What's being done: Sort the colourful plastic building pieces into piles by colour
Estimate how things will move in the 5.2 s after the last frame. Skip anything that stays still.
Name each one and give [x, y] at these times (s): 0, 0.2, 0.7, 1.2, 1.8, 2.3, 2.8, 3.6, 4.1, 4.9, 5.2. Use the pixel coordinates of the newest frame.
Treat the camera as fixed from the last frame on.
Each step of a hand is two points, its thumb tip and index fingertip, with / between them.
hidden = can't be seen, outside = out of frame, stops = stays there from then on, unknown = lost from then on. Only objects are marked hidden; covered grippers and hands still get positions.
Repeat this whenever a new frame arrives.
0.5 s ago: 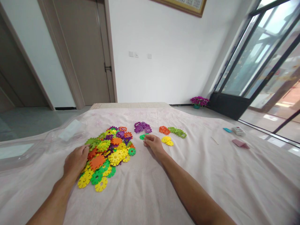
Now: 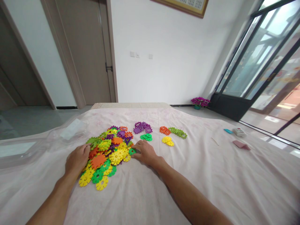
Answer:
green snowflake disc: [132, 151] [132, 150] [147, 137] stops
yellow snowflake disc: hidden hidden hidden hidden [124, 158] [142, 141] [151, 141] [165, 142] stops
yellow snowflake disc: hidden hidden hidden hidden hidden [133, 153] [133, 153] [132, 153] [151, 140] [159, 141] [159, 141]
right hand: [131, 157]/[132, 148] [132, 152]/[134, 151] [150, 137]/[147, 139] [127, 158]/[122, 149] [123, 164]/[124, 161] [144, 140]/[143, 142] [161, 135]/[159, 134] [135, 155]/[135, 153] [153, 136]/[150, 136] [132, 157]/[132, 151] [126, 164]/[128, 158]

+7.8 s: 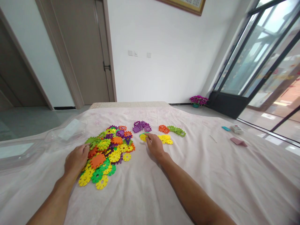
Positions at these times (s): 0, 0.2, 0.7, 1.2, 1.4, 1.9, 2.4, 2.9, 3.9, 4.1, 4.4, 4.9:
yellow snowflake disc: [144, 137] [154, 135] [156, 137] [158, 139] stops
lime green square piece: hidden hidden hidden hidden hidden [128, 138] [128, 138] [127, 137] [165, 130] [172, 128] stops
solid orange square piece: [98, 161] [98, 161] [98, 161] [110, 162] [116, 165] [119, 171] stops
left hand: [87, 145]/[90, 144] [87, 145]/[90, 144] [89, 145]/[91, 143] [104, 144]/[102, 140] [111, 146]/[108, 140] [102, 143]/[103, 138] [102, 146]/[103, 143] stops
right hand: [147, 138]/[144, 135] [158, 135]/[155, 132] [155, 138]/[150, 137] [141, 147]/[136, 144] [140, 146]/[136, 144] [140, 146]/[135, 142] [138, 147]/[132, 136] [132, 140]/[129, 138] unknown

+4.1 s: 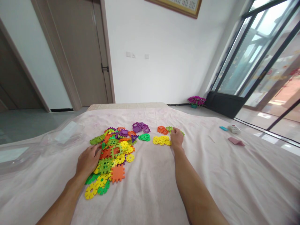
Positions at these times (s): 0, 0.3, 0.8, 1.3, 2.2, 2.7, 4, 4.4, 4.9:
lime green square frame piece: [116, 151] [116, 151] [116, 151] [116, 151] [146, 128] hidden [177, 131] stops
right hand: [174, 131]/[173, 128] [165, 131]/[165, 135] [167, 130]/[166, 134] [137, 141]/[134, 137] [151, 128]/[148, 127] unknown

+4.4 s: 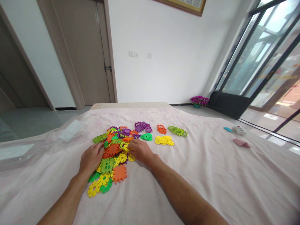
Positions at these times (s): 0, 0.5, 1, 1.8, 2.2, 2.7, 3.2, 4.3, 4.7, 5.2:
yellow snowflake disc: [125, 146] [130, 148] [152, 138] [161, 143] stops
yellow snowflake disc: hidden hidden [131, 149] [131, 149] [130, 149] [131, 147] [143, 139] [159, 141] stops
right hand: [128, 152]/[129, 150] [131, 146]/[131, 147] [153, 135]/[150, 135] [141, 145]/[138, 145] [131, 156]/[131, 147] [132, 147]/[133, 149] [144, 136]/[145, 140] [133, 157]/[137, 152] [133, 159]/[135, 152] [131, 162]/[134, 152]

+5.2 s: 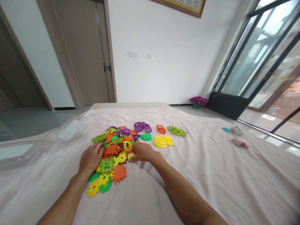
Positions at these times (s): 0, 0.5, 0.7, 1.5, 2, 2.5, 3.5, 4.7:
yellow snowflake disc: [131, 157] [132, 155] [139, 148] [151, 146] [158, 145] stops
lime green square frame piece: [128, 146] [128, 146] [128, 146] [128, 146] [127, 146] [135, 134] hidden [173, 133]
right hand: [130, 161]/[133, 152] [134, 156]/[134, 152] [140, 145]/[139, 145] [145, 140]/[143, 140] [128, 152]/[128, 149] [139, 139]/[138, 138] unknown

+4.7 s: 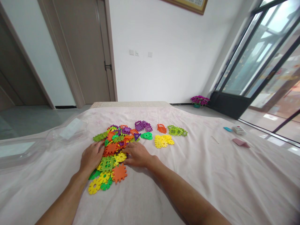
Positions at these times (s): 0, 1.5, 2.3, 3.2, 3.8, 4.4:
yellow snowflake disc: [121, 157] [156, 146] [157, 148] stops
solid orange square piece: [120, 173] [120, 173] [118, 175] [148, 131] [161, 127] [161, 127]
right hand: [122, 164]/[123, 154] [155, 139]/[157, 141] [121, 179]/[122, 164] [151, 132]/[150, 132] [159, 130]/[159, 128] [129, 151]/[124, 143]

